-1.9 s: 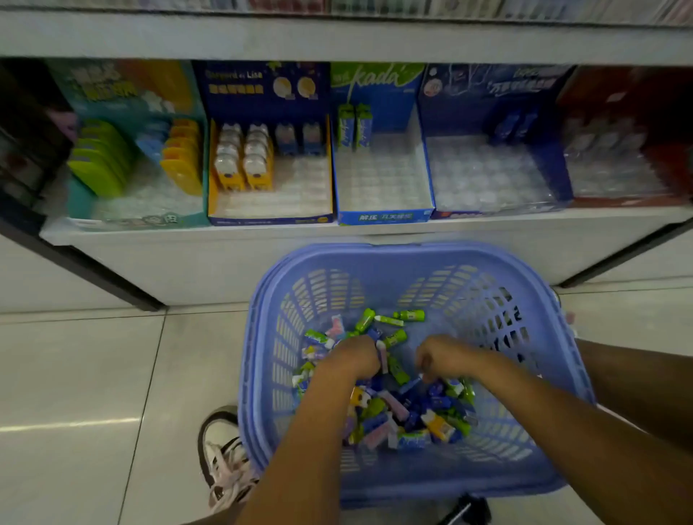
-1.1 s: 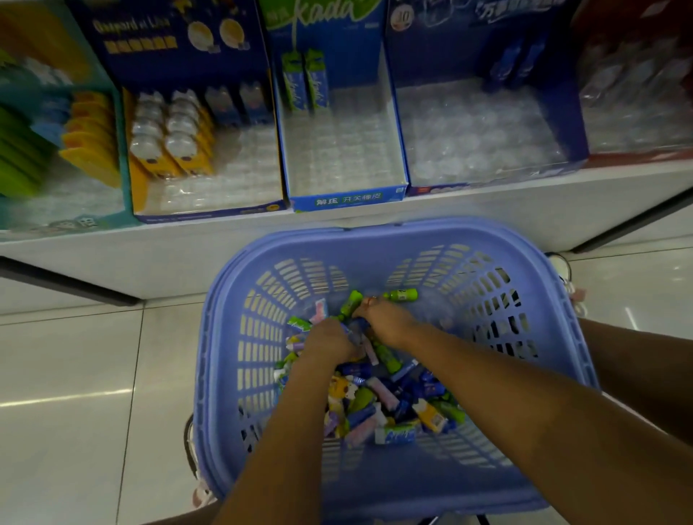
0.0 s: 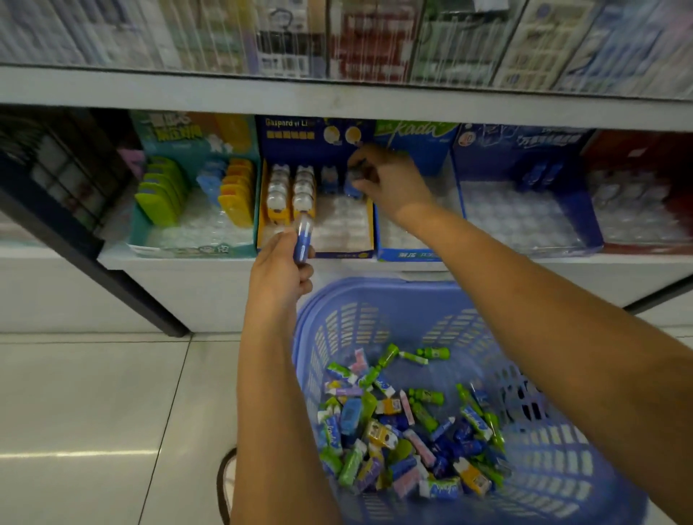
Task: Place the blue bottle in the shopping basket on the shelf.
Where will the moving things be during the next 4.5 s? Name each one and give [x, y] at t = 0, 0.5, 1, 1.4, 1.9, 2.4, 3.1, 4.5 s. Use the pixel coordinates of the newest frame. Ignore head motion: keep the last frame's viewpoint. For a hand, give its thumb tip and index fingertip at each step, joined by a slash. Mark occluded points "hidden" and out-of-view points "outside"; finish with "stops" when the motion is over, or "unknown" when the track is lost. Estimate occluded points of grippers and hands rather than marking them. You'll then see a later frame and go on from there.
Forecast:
blue carton-shaped bottle: [303, 238] [316, 231] [330, 181] stops
left hand: [291, 229]/[311, 234] [314, 240]/[319, 230] [325, 222]/[311, 198] [347, 253]/[334, 236] [348, 254]/[332, 234] [397, 261]/[394, 274] [447, 466]/[432, 471] [370, 268]/[379, 270]
right hand: [357, 180]/[353, 162] [355, 188]/[353, 173] [335, 179]/[337, 164] [332, 180]/[337, 164] [327, 180]/[333, 166] [420, 278]/[426, 277] [496, 444]/[503, 451] [419, 220]/[416, 206]

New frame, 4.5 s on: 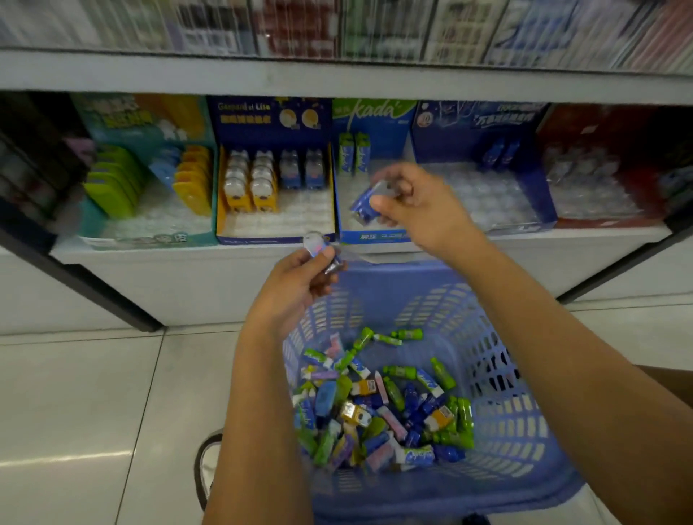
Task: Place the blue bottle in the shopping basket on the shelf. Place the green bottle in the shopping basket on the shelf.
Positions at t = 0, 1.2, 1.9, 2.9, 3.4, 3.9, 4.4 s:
blue carton-shaped bottle: [370, 202] [313, 181] stops
blue carton-shaped bottle: [322, 251] [289, 176] stops
small green bottle: [400, 371] [400, 371] [400, 371] [390, 370] [404, 348] [413, 263] [494, 204]
small green bottle: [394, 393] [394, 393] [394, 393] [389, 367] [387, 354] [359, 271] [419, 224]
left hand: [331, 250]/[339, 251] [294, 221]/[282, 201] [305, 235]/[291, 218] [379, 415]/[371, 417] [401, 372]/[391, 368] [379, 273]/[371, 289] [454, 214]/[469, 221]
right hand: [374, 200]/[370, 186] [290, 167]/[294, 153] [284, 173]/[284, 157] [394, 384]/[397, 360] [381, 353]/[394, 353] [393, 260]/[398, 254] [505, 214]/[493, 182]

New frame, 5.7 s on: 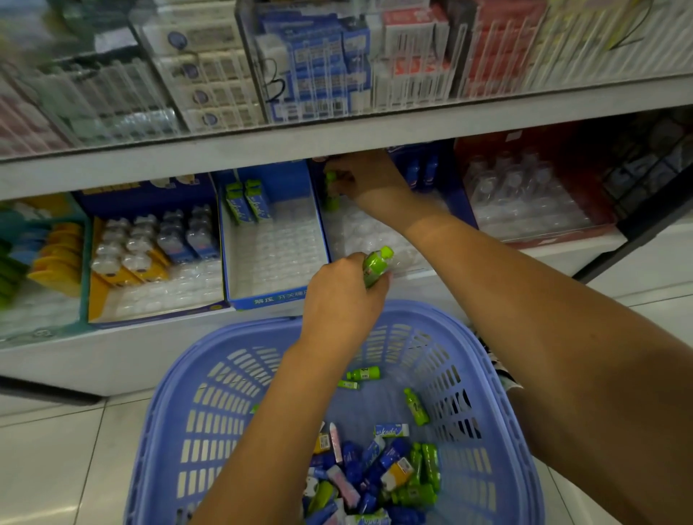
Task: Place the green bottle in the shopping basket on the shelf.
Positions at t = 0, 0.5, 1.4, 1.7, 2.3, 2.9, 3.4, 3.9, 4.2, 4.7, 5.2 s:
small green bottle: [376, 265] [344, 239] [377, 185] [358, 177] [349, 184] stops
small green bottle: hidden hidden hidden hidden hidden hidden hidden [402, 493] [380, 448] [369, 330] [354, 289]
small green bottle: hidden hidden hidden hidden hidden hidden hidden hidden [359, 447] [322, 362] [316, 348]
left hand: [390, 265]/[372, 279] [372, 232]/[358, 256] [397, 253]/[372, 218] [394, 294]/[378, 245] [392, 294]/[378, 244] [367, 468]/[366, 468] [349, 519]/[345, 511] [364, 482]/[359, 488] [382, 443]/[375, 463] [327, 324]/[337, 326] [352, 300]/[363, 310]
right hand: [335, 181]/[329, 176] [353, 170]/[355, 176] [380, 185]/[385, 171] [363, 176]/[368, 175] [352, 184]/[350, 177] [381, 423]/[395, 408] [423, 502]/[420, 461] [411, 513]/[428, 502] [376, 466]/[395, 468] [372, 344]/[370, 316] [382, 284]/[375, 261]

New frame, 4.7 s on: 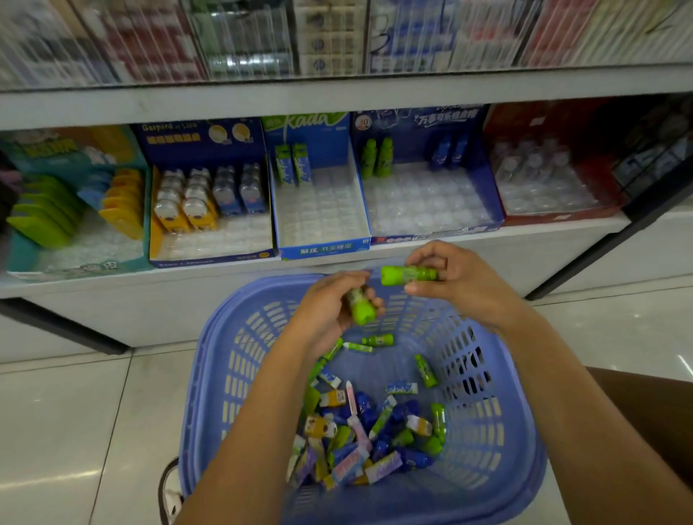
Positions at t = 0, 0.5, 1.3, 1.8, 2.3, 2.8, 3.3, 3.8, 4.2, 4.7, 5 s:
small green bottle: [408, 275] [401, 237] [409, 147] [404, 156] stops
small green bottle: [361, 305] [363, 288] [364, 252] [359, 242] [374, 216] [386, 204] [381, 162] [373, 172] stops
small green bottle: [426, 370] [426, 370] [426, 370] [426, 370] [426, 370] [426, 370] [426, 370] [426, 370] [426, 370] [414, 366] [407, 364]
left hand: [364, 275]/[374, 276] [395, 248]/[402, 260] [366, 224]/[379, 214] [348, 212]/[390, 227] [385, 221]/[387, 195] [386, 219]/[381, 203] [415, 263]/[397, 217] [414, 263]/[397, 216] [406, 280]/[398, 290] [344, 431]/[339, 426] [346, 410]/[337, 418]
right hand: [407, 291]/[406, 267] [425, 234]/[418, 215] [428, 136]/[429, 143] [408, 151]/[408, 152] [374, 207]/[375, 204] [393, 197]/[394, 189] [376, 163]/[387, 153] [366, 168]/[381, 160] [390, 183]/[405, 188] [420, 367]/[421, 377] [418, 370]/[417, 370]

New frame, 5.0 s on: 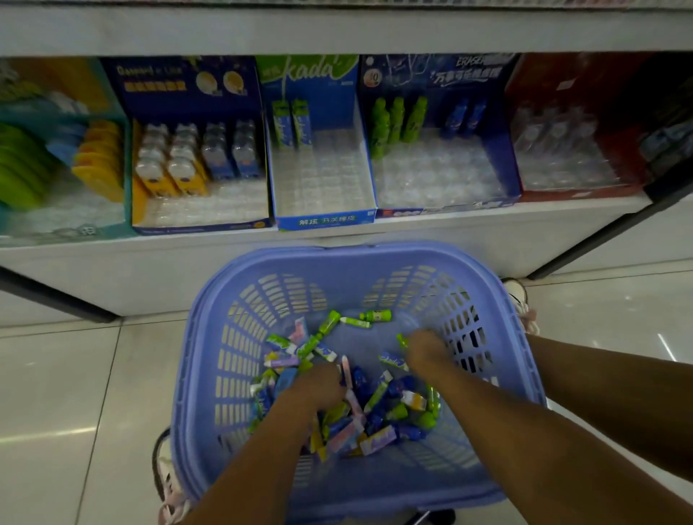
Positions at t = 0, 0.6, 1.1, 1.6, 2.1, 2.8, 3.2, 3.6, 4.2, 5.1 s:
small green bottle: [404, 341] [369, 338] [368, 295] [434, 145] [401, 134] stops
small green bottle: [377, 316] [371, 319] [356, 282] [385, 218] [371, 209] [389, 196] [414, 171] [440, 136] [421, 132] [419, 134]
left hand: [342, 385]/[333, 393] [338, 343]/[343, 350] [361, 287]/[373, 287] [382, 205]/[399, 205] [374, 201]/[382, 196] [402, 213]/[379, 197] [411, 194]/[410, 170] [444, 186]/[418, 152] [438, 231]/[417, 181] [343, 407]/[344, 401]
right hand: [415, 348]/[414, 348] [375, 346]/[377, 344] [372, 317]/[371, 298] [433, 141]/[428, 121] [402, 128]/[401, 116] [378, 188]/[388, 180] [429, 165]/[418, 140] [441, 132]/[449, 119] [421, 134]/[424, 113] [428, 379]/[431, 379]

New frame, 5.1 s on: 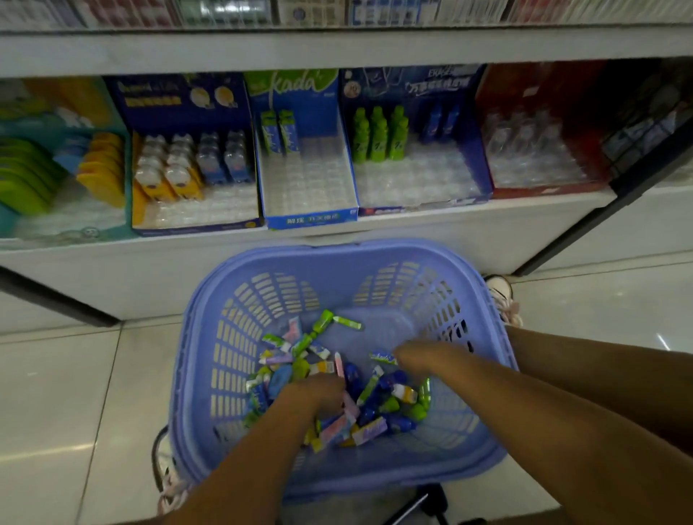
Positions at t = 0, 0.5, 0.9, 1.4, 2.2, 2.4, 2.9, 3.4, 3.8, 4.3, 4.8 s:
small green bottle: [424, 393] [394, 373] hidden hidden [386, 219] [379, 195] [365, 156] stops
small green bottle: hidden hidden [321, 343] [329, 354] [360, 245] [348, 230] [329, 219] [338, 199] [355, 192] [395, 144] [383, 154]
left hand: [334, 403]/[336, 398] [365, 369]/[351, 380] [341, 355]/[330, 356] [343, 352]/[342, 358] [384, 237]/[392, 243] [368, 217]/[378, 224] [318, 192]/[351, 216] [341, 206]/[354, 196] [367, 209]/[351, 190] [402, 238]/[390, 195] [403, 244]/[389, 193]
right hand: [416, 375]/[418, 374] [399, 373]/[409, 370] [390, 399]/[393, 404] [387, 422]/[393, 412] [387, 205]/[388, 201] [381, 181]/[379, 170] [361, 151]/[367, 136] [366, 157]/[375, 139] [356, 184]/[362, 173] [393, 145]/[399, 128] [382, 154]/[384, 134]

